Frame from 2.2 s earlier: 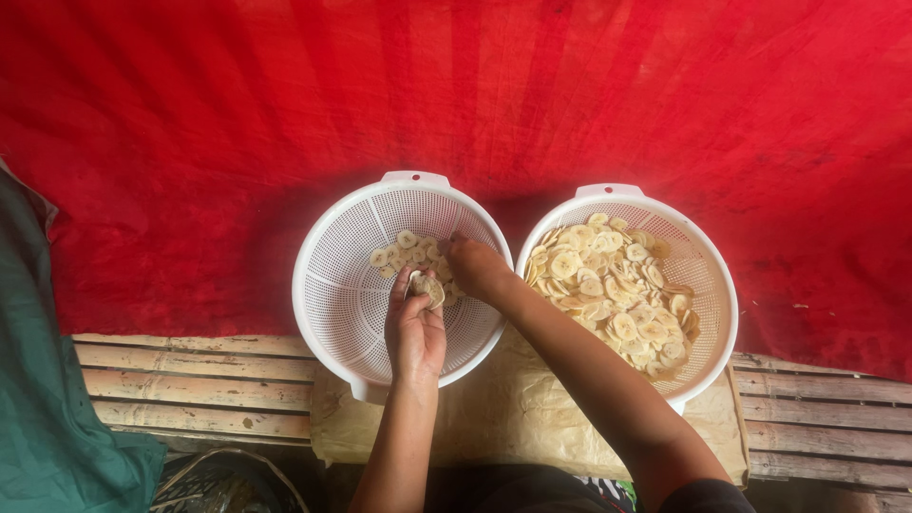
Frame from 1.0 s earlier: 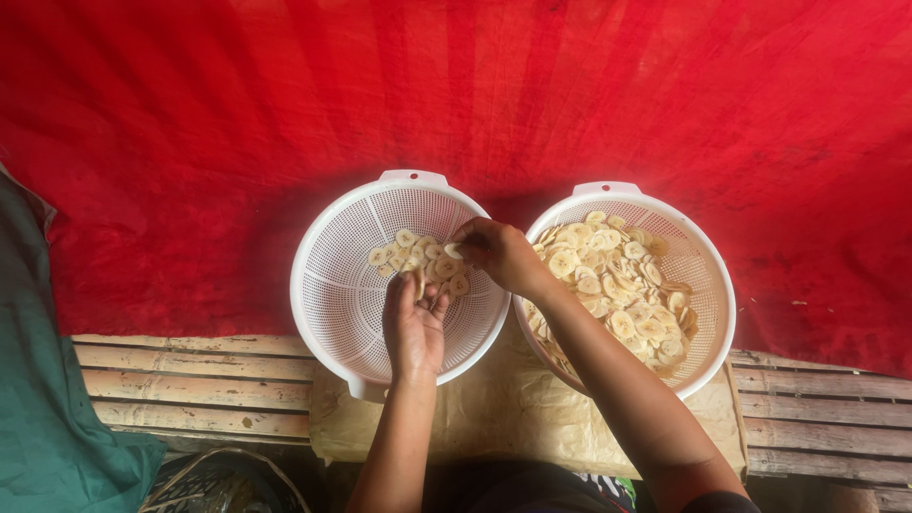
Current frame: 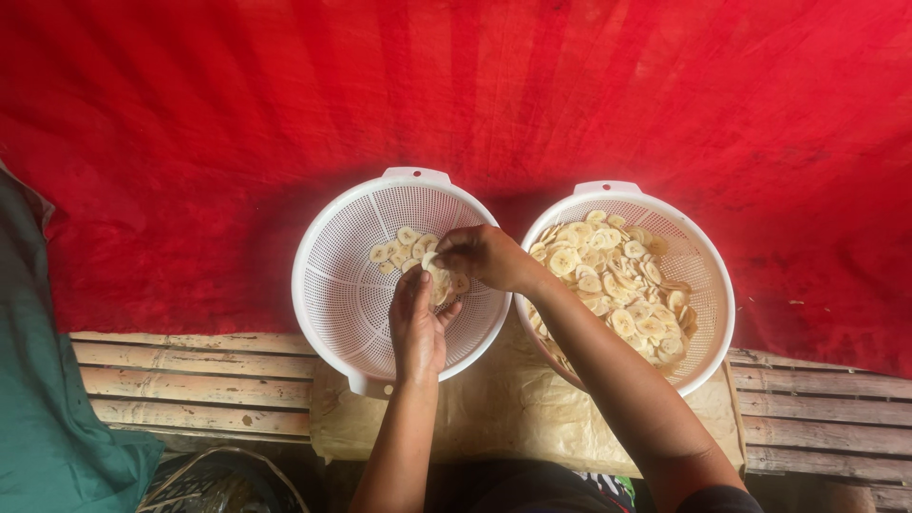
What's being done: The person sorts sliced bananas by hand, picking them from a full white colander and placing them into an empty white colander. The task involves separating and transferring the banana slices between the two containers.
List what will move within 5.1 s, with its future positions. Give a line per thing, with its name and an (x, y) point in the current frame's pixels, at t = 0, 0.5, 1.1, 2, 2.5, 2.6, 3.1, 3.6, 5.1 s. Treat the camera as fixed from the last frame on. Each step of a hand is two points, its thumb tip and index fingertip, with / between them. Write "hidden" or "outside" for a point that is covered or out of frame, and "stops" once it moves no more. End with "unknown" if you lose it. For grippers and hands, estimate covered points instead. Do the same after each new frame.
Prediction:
bunch of banana slices: (437, 281) (447, 287) (434, 292) (402, 283) (408, 284) (407, 283) (396, 291) (413, 279) (398, 282)
left hand: (425, 279)/(426, 269) (436, 277)/(435, 264) (428, 276)/(430, 275) (392, 270)/(398, 263) (405, 270)/(409, 268) (406, 273)/(411, 271) (384, 278)/(387, 255) (406, 277)/(391, 260) (396, 279)/(396, 265)
right hand: (439, 265)/(436, 262) (444, 248)/(441, 249) (442, 247)/(437, 247) (431, 273)/(424, 266) (418, 258)/(406, 250) (417, 258)/(406, 254) (419, 256)/(418, 257) (430, 240)/(416, 236) (439, 253)/(438, 251)

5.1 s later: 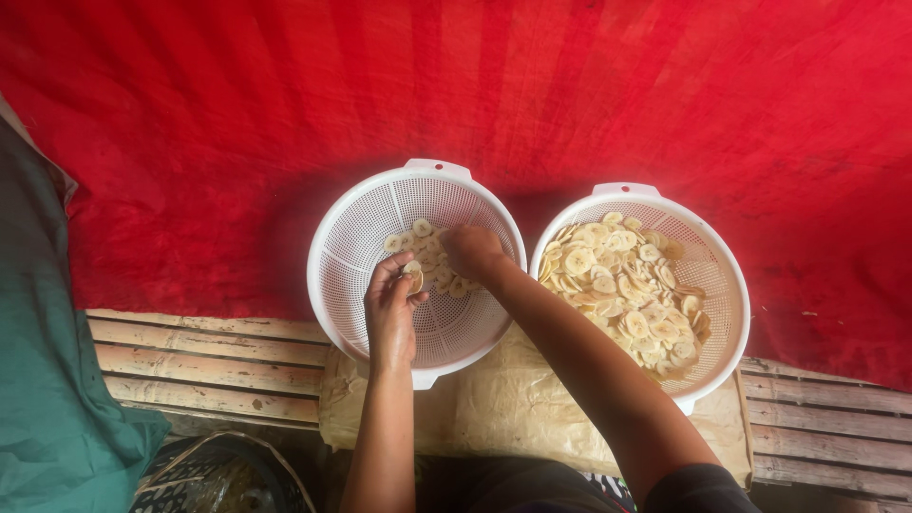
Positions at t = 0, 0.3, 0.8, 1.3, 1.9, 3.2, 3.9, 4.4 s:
bunch of banana slices: (412, 276) (416, 277) (432, 269) (435, 271) (430, 267) (423, 283) (424, 282) (442, 277)
left hand: (410, 274)/(411, 260) (416, 269)/(418, 259) (415, 272)/(424, 260) (432, 274)/(434, 273) (424, 273)/(427, 268) (424, 270)/(428, 261) (426, 270)/(427, 263) (432, 277)/(428, 259)

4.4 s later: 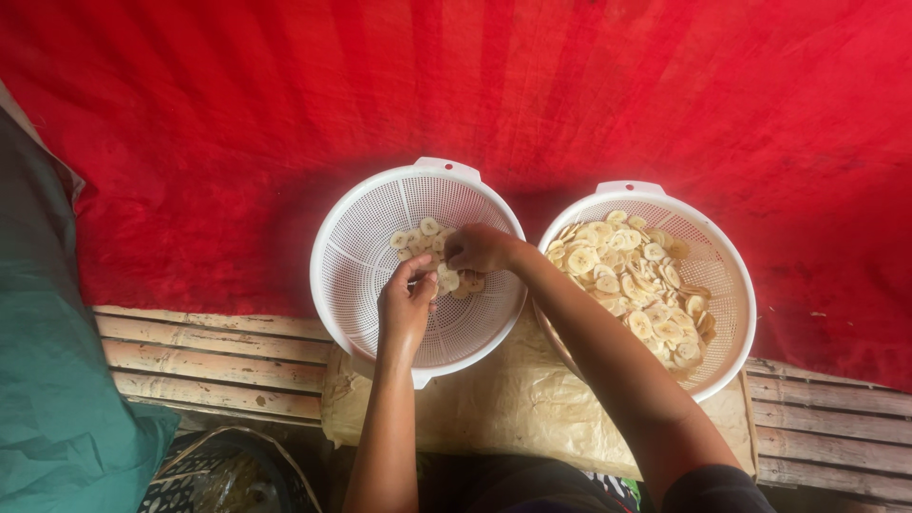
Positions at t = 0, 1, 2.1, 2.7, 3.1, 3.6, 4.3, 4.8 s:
bunch of banana slices: (445, 276) (439, 276) (438, 278) (430, 280) (441, 278) (430, 277) (413, 253) (409, 224)
left hand: (435, 277)/(431, 258) (441, 278)/(442, 277) (439, 278)/(441, 269) (422, 271)/(422, 251) (432, 275)/(420, 248) (421, 275)/(408, 252) (408, 252)/(403, 233) (400, 209)/(409, 208)
right hand: (455, 260)/(454, 262) (461, 248)/(456, 245) (443, 270)/(440, 258) (458, 251)/(446, 249) (436, 262)/(434, 258) (444, 239)/(439, 231) (456, 236)/(436, 218) (525, 244)/(515, 224)

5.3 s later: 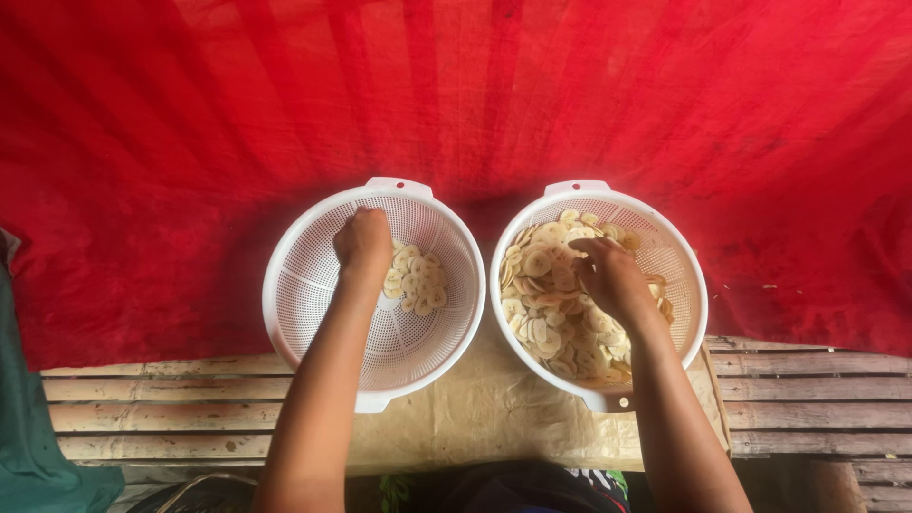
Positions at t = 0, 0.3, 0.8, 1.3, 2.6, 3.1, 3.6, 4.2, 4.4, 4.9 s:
bunch of banana slices: hidden (541, 245) (547, 251) (539, 260) (493, 270) (438, 266) (419, 274) (369, 264) stops
left hand: (377, 225)/(376, 230) (513, 233)/(511, 224) (521, 259)/(524, 242) (519, 255)/(521, 242) (467, 267)/(482, 260) (434, 267)/(437, 260) (424, 275)/(424, 270) (365, 265)/(366, 256) (369, 265)/(370, 259) (370, 266)/(372, 262)
right hand: (576, 259)/(574, 244) (535, 274)/(543, 229) (546, 260)/(545, 238) (550, 256)/(538, 243) (498, 280)/(488, 258) (445, 270)/(444, 261) (435, 272)/(431, 267) (408, 277)/(404, 274) (403, 284)/(400, 284) (387, 250)/(380, 249)

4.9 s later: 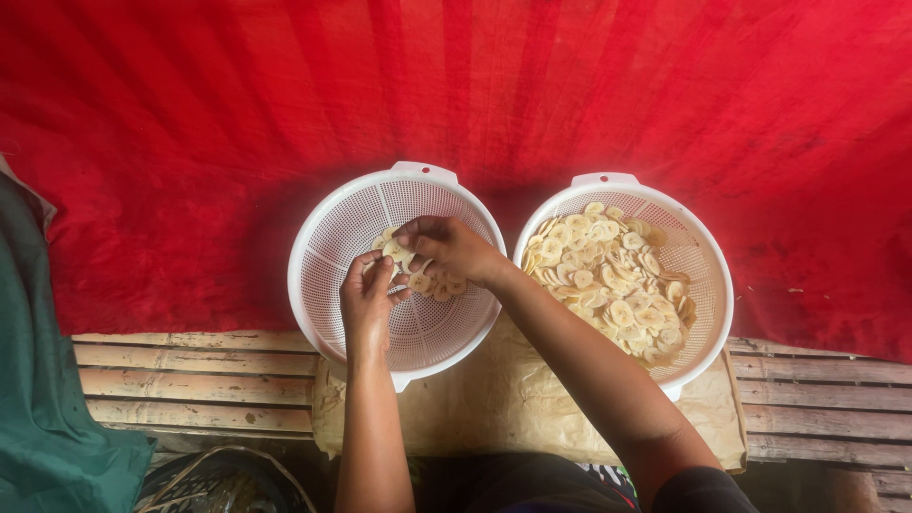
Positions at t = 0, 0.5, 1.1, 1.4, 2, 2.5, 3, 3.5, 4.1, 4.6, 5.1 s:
bunch of banana slices: (393, 255) (367, 260) (375, 258) (384, 254) (377, 269) (391, 271) (393, 264) (394, 265) (395, 261) (384, 260) (367, 266)
left hand: (390, 259)/(391, 254) (358, 261)/(357, 243) (369, 258)/(369, 253) (373, 257)/(373, 254) (372, 258)/(375, 247) (373, 253)/(398, 248) (381, 254)/(397, 251) (390, 260)/(391, 252) (392, 260)/(391, 251) (381, 261)/(373, 251) (381, 262)/(374, 251)
right hand: (408, 243)/(400, 241) (402, 262)/(397, 258) (388, 234)/(381, 235) (391, 248)/(388, 243) (414, 257)/(401, 241) (395, 276)/(390, 248) (408, 255)/(402, 239) (409, 255)/(406, 239) (408, 255)/(400, 240) (427, 277)/(424, 279) (399, 244)/(393, 247)

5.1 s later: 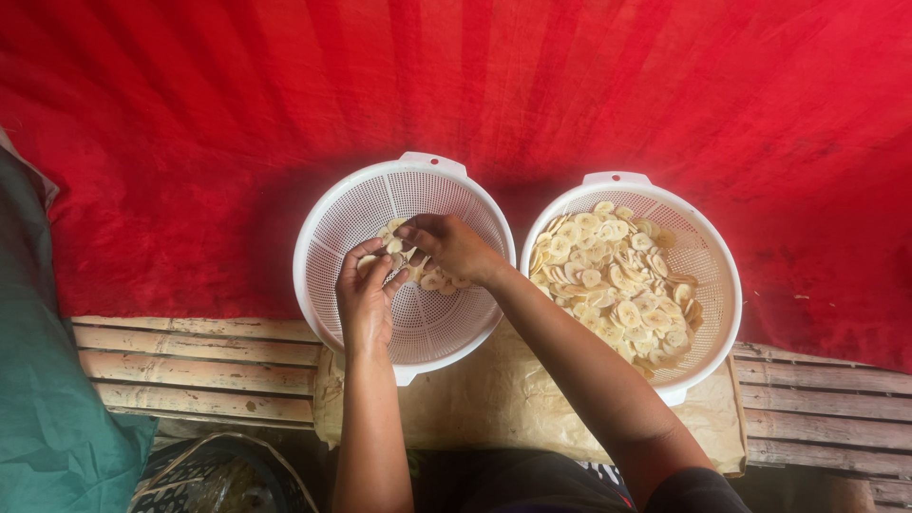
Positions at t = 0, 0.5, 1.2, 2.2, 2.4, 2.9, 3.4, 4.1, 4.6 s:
bunch of banana slices: (375, 259) (351, 262) (359, 259) (388, 266) (391, 264) (368, 261) (400, 252) (387, 263) (409, 268)
left hand: (388, 256)/(382, 244) (369, 256)/(357, 244) (368, 256)/(359, 241) (382, 253)/(388, 243) (390, 255)/(395, 249) (377, 258)/(372, 236) (396, 257)/(403, 249) (388, 259)/(389, 239) (412, 262)/(408, 249)
right hand: (407, 238)/(401, 241) (404, 248)/(402, 238) (393, 235)/(389, 226) (457, 284)/(457, 279) (447, 259)/(445, 262) (431, 269)/(425, 269) (448, 280)/(448, 280) (441, 290)/(439, 291) (438, 271)/(426, 260)

